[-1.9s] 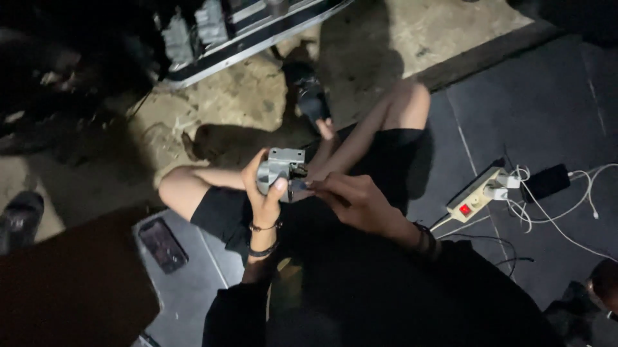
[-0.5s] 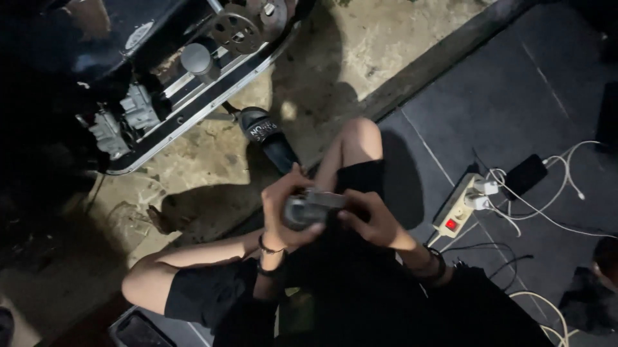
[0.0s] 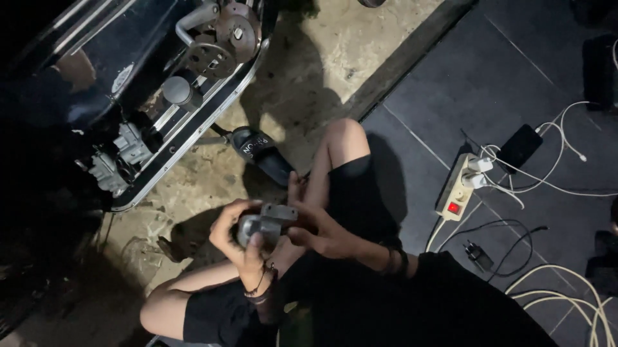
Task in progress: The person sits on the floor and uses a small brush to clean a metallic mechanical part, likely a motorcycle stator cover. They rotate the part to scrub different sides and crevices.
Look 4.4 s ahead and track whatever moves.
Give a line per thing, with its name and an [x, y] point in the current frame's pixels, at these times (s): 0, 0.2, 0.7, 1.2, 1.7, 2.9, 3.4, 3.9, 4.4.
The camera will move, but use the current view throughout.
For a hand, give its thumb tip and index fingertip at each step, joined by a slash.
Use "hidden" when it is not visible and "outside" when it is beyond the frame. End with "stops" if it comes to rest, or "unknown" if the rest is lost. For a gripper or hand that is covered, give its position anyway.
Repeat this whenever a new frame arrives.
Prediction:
grey metal mechanical part: [266, 226] [261, 234] [236, 218] [226, 224] [210, 218] [212, 237] [223, 240] [210, 243] [213, 240]
small blue-handled brush: hidden hidden [288, 245] [279, 236] [297, 218] [234, 208] [228, 206] [220, 208] [232, 210]
left hand: [258, 233]/[255, 205] [259, 247]/[246, 208] [239, 255]/[221, 207] [211, 251]/[218, 201] [209, 220]/[199, 207] [232, 254]/[202, 248] [196, 254]/[203, 211] [188, 252]/[204, 221] [171, 253]/[204, 217]
right hand: [291, 235]/[273, 220] [287, 239]/[284, 238] [306, 229]/[302, 221] [286, 243]/[281, 236] [306, 220]/[308, 233] [239, 255]/[232, 207] [218, 237]/[218, 203] [227, 268]/[218, 210] [239, 262]/[225, 210]

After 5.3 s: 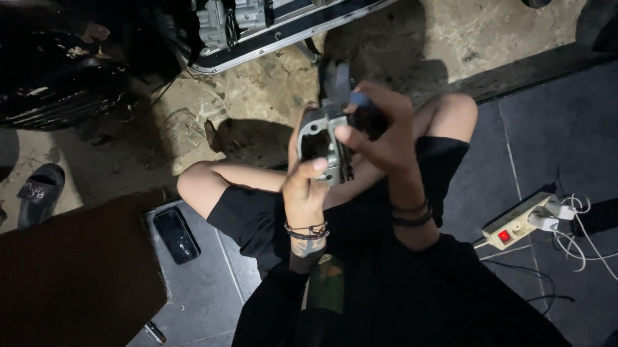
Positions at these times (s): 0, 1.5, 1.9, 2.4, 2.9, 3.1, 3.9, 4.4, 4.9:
grey metal mechanical part: [324, 143] [288, 139] [302, 150] [287, 154] [285, 152] [274, 155] [279, 151] [271, 156] [270, 163]
small blue-handled brush: [353, 96] [345, 157] [352, 146] [342, 150] [337, 167] [335, 172] [331, 184] stops
left hand: [326, 161]/[312, 110] [244, 133]/[288, 102] [273, 159]/[270, 121] [251, 145]/[274, 113] [241, 149]/[266, 113] [256, 159]/[250, 122] [241, 147]/[269, 111] [228, 155]/[259, 118] [225, 162]/[247, 130]
right hand: [332, 129]/[342, 111] [339, 173]/[336, 155] [363, 152]/[356, 131] [360, 163]/[350, 142] [345, 174]/[338, 151] [344, 179]/[337, 160] [336, 185]/[330, 174] [337, 188]/[334, 180] [339, 190]/[337, 179]

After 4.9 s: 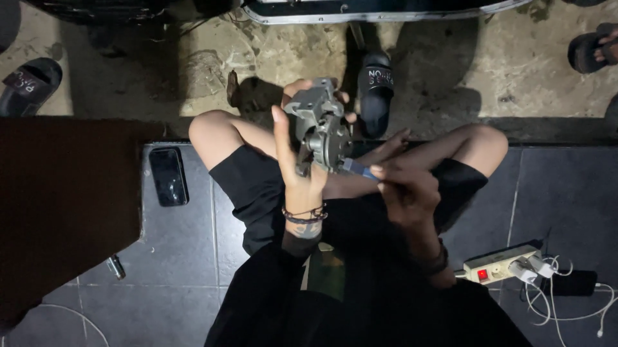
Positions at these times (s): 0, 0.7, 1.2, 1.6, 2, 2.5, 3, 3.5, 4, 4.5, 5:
grey metal mechanical part: [319, 126] [327, 122] [318, 111] [336, 110] [327, 127] [329, 116] [333, 123] [328, 134] [328, 144] [324, 148] [318, 143]
small blue-handled brush: [368, 173] [376, 151] [400, 170] [416, 166] [390, 172] [391, 150] [371, 160] [376, 169] [373, 168] [372, 167] [395, 140]
left hand: [273, 109]/[307, 83] [300, 137]/[310, 93] [273, 109]/[313, 69] [301, 118]/[358, 82] [310, 152]/[315, 84] [314, 140]/[320, 88] [319, 130]/[304, 88] [328, 157]/[284, 107] [331, 166]/[288, 124] [317, 173]/[281, 126] [304, 160]/[284, 111]
right hand: [371, 178]/[374, 165] [382, 154]/[370, 141] [387, 183]/[394, 162] [417, 186]/[402, 147] [390, 173]/[390, 164] [390, 152]/[387, 138] [367, 157]/[375, 152] [362, 164]/[376, 168] [365, 167]/[375, 165] [363, 168]/[376, 165] [411, 148]/[406, 134]

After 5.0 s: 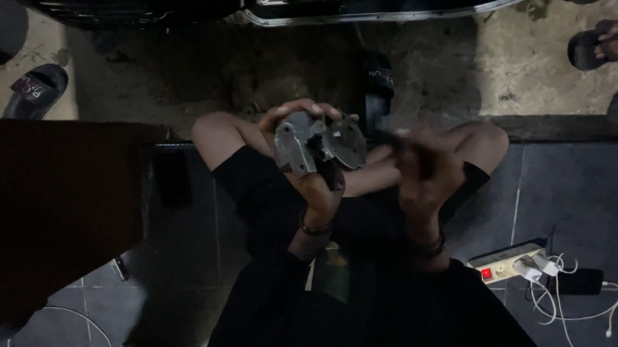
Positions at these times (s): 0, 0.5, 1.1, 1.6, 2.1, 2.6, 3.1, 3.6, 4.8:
grey metal mechanical part: [319, 145] [329, 148] [324, 135] [330, 139] [338, 143] [347, 148] [333, 149] [324, 141] [324, 150]
small blue-handled brush: [395, 141] [382, 148] [380, 153] [382, 150] [385, 150] [392, 151] [382, 165] [376, 171] [379, 162]
left hand: [305, 161]/[285, 113] [310, 157]/[312, 109] [304, 139]/[309, 100] [310, 135]/[318, 97] [315, 142]/[329, 98] [335, 144]/[339, 101] [323, 142]/[330, 99] [305, 142]/[314, 101] [301, 151]/[316, 109]
right hand: [411, 148]/[406, 135] [392, 145]/[388, 142] [390, 157]/[385, 154] [396, 152]/[390, 147] [395, 157]/[389, 154] [403, 156]/[392, 151] [394, 167]/[389, 162] [389, 171]/[386, 167] [393, 165]/[389, 163]

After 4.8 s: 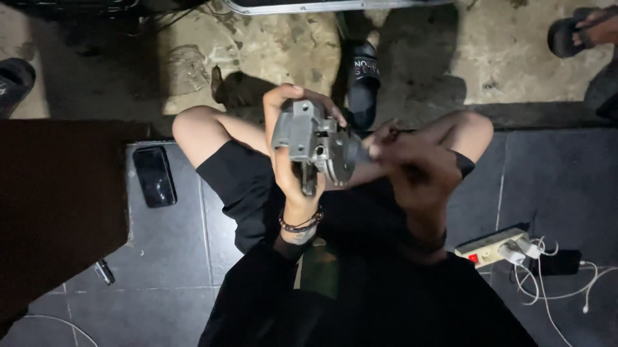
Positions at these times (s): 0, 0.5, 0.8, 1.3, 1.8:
grey metal mechanical part: [312, 142] [319, 142] [340, 149] [338, 140] [320, 140]
small blue-handled brush: [369, 153] [368, 149] [418, 119] [401, 135] [392, 119]
left hand: [288, 144]/[303, 99] [300, 136]/[321, 102] [324, 140]/[346, 107] [329, 132]/[358, 100] [309, 126]/[344, 98]
right hand: [384, 155]/[379, 153] [385, 152]/[383, 160] [401, 131]/[397, 144] [389, 147]/[389, 160] [387, 130]/[379, 130]

